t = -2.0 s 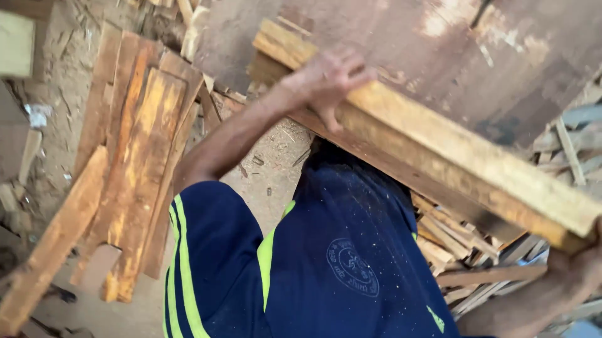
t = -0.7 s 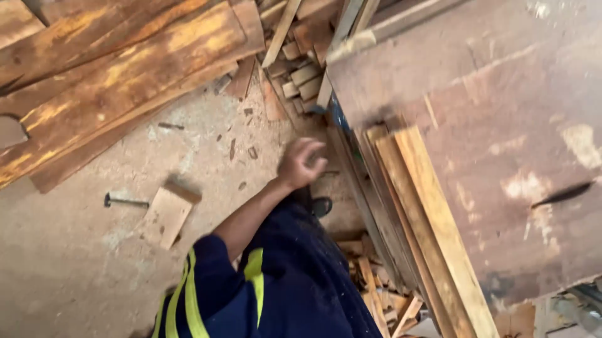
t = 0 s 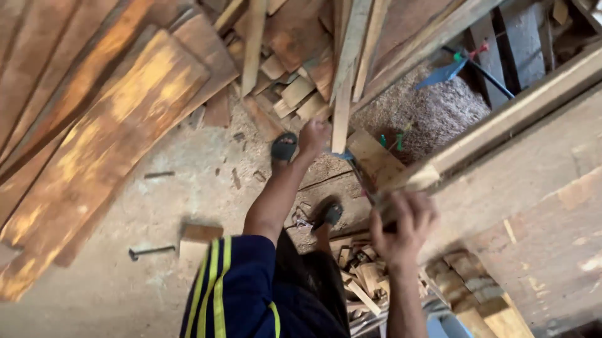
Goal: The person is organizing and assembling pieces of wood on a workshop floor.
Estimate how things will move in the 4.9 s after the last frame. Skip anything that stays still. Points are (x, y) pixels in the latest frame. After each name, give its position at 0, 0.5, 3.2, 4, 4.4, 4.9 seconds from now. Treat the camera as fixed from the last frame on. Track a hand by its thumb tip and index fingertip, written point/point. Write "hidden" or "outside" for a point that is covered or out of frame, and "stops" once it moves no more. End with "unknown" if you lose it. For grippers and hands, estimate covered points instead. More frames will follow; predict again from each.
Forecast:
pair of long wooden slats: (356, 52) (340, 1) (320, 204) (526, 277) (517, 263) (513, 230)
left hand: (330, 127)/(319, 120) (331, 106)/(324, 99) (326, 248)/(344, 254) (561, 307)/(554, 279) (552, 287)/(580, 250) (540, 231)/(554, 207)
right hand: (371, 213)/(385, 201) (375, 173)/(386, 165) outside outside outside outside

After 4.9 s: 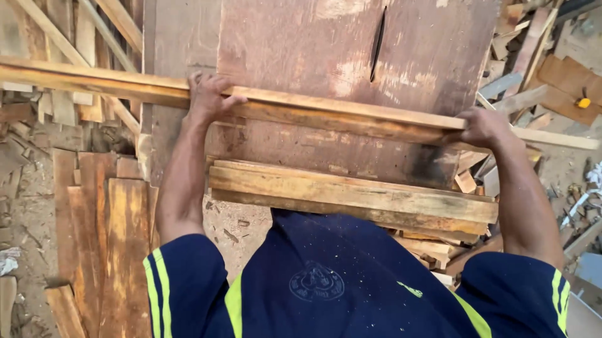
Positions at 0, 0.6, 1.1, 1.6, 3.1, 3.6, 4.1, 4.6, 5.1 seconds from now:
pair of long wooden slats: (282, 105) (286, 105) (279, 112) (319, 115) (292, 116) (354, 124) (462, 141) (471, 121) (457, 106)
left hand: (245, 100)/(236, 85) (247, 125)/(237, 99) (240, 129)/(227, 74) (237, 122)/(218, 93) (213, 145)/(187, 85) (194, 121)/(178, 81) (337, 151)/(320, 96) (395, 140)/(378, 93) (395, 130)/(382, 80)
right hand: (447, 143)/(451, 128) (438, 150)/(465, 110) (403, 146)/(416, 104) (492, 150)/(500, 114) (442, 159)/(449, 136) (442, 153)/(453, 108) (542, 153)/(518, 154) (551, 113)/(528, 101) (556, 105)/(534, 97)

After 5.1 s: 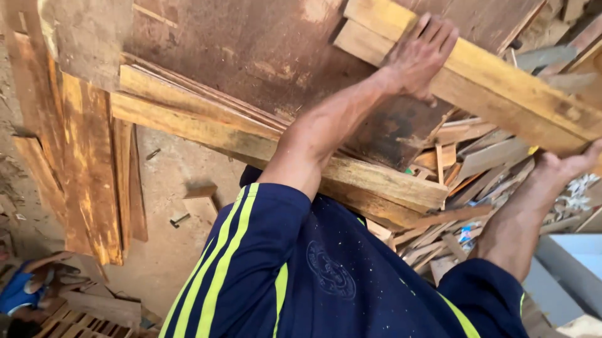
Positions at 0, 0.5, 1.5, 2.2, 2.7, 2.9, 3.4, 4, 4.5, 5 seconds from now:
pair of long wooden slats: (513, 99) (513, 86) (492, 164) (361, 116) (299, 104) (275, 90) (279, 86) (260, 80) (327, 117) (323, 109)
pale yellow wooden slat: (268, 150) (268, 150) (268, 150) (248, 121) (268, 132) (270, 119) (220, 12) outside (192, 10) (189, 8)
left hand: (430, 104)/(453, 30) (441, 93)/(466, 12) (381, 137)/(395, 77) (180, 72)/outside (60, 2)/outside (46, 8)/outside outside outside outside outside
right hand: outside/(593, 118) outside (536, 163)/(521, 145) (296, 177)/(321, 134) (333, 189)/(347, 161) (343, 181)/(357, 157) (312, 100)/(325, 66) (255, 66)/(272, 32) (264, 82)/(279, 50) (254, 69)/(270, 38)

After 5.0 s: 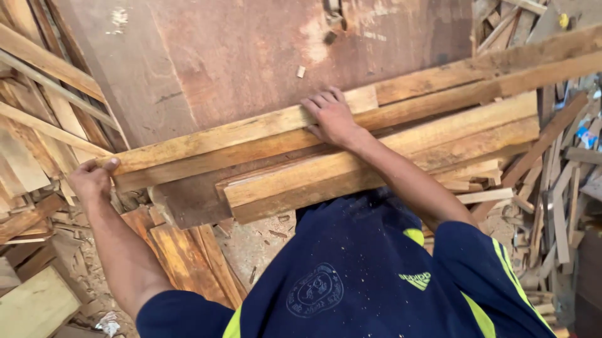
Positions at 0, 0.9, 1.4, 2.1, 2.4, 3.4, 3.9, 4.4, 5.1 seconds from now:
pair of long wooden slats: (376, 111) (338, 91) (328, 69) (328, 64) (328, 60) (507, 39) (496, 59) (490, 59) (489, 55)
pale yellow wooden slat: (243, 132) (194, 120) (182, 106) (174, 98) (168, 95) (150, 104) (220, 171) (220, 196) (347, 181)
left hand: (117, 160)/(97, 163) (284, 125)/(265, 84) (276, 109)/(253, 71) (276, 100)/(250, 58) (274, 98)/(248, 56) (243, 65)/(203, 19) (266, 189)/(249, 141) (259, 221)/(263, 175) (390, 172)/(387, 143)
right hand: (306, 127)/(301, 98) (378, 112)/(370, 55) (371, 86)/(372, 34) (372, 82)/(375, 30) (372, 79)/(373, 27) (373, 68)/(380, 18) (406, 91)/(422, 35) (406, 82)/(423, 35) (421, 70)/(438, 18)

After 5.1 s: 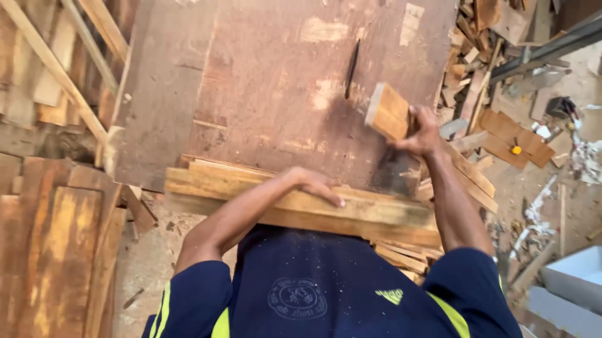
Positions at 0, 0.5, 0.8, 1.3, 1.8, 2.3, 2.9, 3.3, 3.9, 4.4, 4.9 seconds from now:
pair of long wooden slats: (437, 150) (418, 163) (390, 159) (331, 162) (330, 158) (324, 164) (322, 164) (327, 162) (346, 173) (343, 174) (285, 149)
pale yellow wooden slat: (306, 199) (326, 197) (326, 197) (316, 196) (321, 173) (292, 143) (290, 144) (283, 142) (284, 150) (286, 151) (208, 120)
left hand: (343, 205)/(347, 189) (326, 149)/(323, 154) (246, 132)/(239, 138) (155, 136)/(148, 137) (163, 165)/(163, 137) (178, 158)/(165, 136) (177, 158)/(168, 136) (172, 132)/(172, 129) (172, 136)/(158, 138) (166, 136)/(151, 133) (269, 161)/(268, 119)
right hand: (390, 143)/(411, 111) (355, 183)/(368, 143) (277, 165)/(287, 123) (348, 236)/(337, 184) (358, 187)/(364, 162) (329, 164)/(336, 141) (326, 160)/(334, 136) (338, 162)/(339, 136) (365, 178)/(372, 148) (409, 206)/(409, 163) (345, 176)/(344, 133)

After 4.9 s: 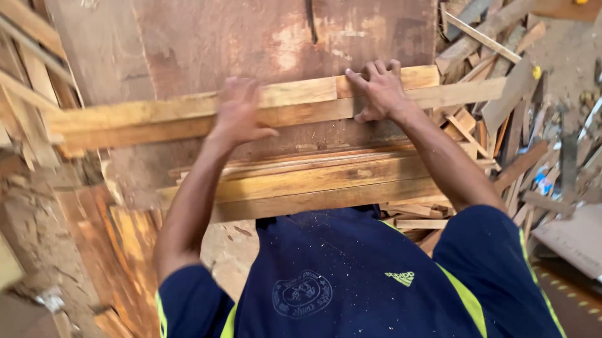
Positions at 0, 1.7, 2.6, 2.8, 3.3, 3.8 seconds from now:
pair of long wooden slats: (287, 113) (261, 86) (204, 80) (151, 96) (160, 160) (158, 163)
pale yellow wooden slat: (193, 107) hidden (154, 64) (135, 73) (147, 142) (152, 144)
short brown wood offcut: hidden hidden (376, 47) (377, 54) (375, 92) (398, 120)
pale wood offcut: hidden hidden (412, 70) (409, 86) (410, 117) (384, 133)
right hand: (363, 124)/(351, 72) (360, 97)/(362, 40) (355, 94)/(359, 34) (353, 99)/(365, 36) (360, 130)/(362, 77) (393, 132)/(391, 135)

